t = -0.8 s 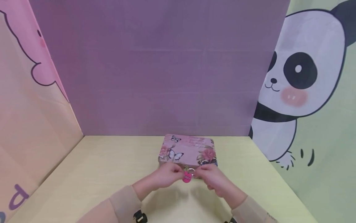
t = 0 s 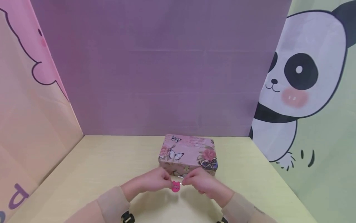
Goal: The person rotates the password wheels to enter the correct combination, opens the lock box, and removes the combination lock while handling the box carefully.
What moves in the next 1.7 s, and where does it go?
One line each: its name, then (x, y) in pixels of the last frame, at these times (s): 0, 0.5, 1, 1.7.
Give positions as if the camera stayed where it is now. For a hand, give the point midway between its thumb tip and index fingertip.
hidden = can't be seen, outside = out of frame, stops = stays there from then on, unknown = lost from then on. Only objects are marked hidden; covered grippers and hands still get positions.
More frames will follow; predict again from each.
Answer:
small pink combination padlock: (176, 186) (167, 194) (166, 200) (165, 203)
left hand: (172, 188) (164, 196) (161, 202) (161, 202)
right hand: (183, 183) (175, 190) (173, 197) (176, 198)

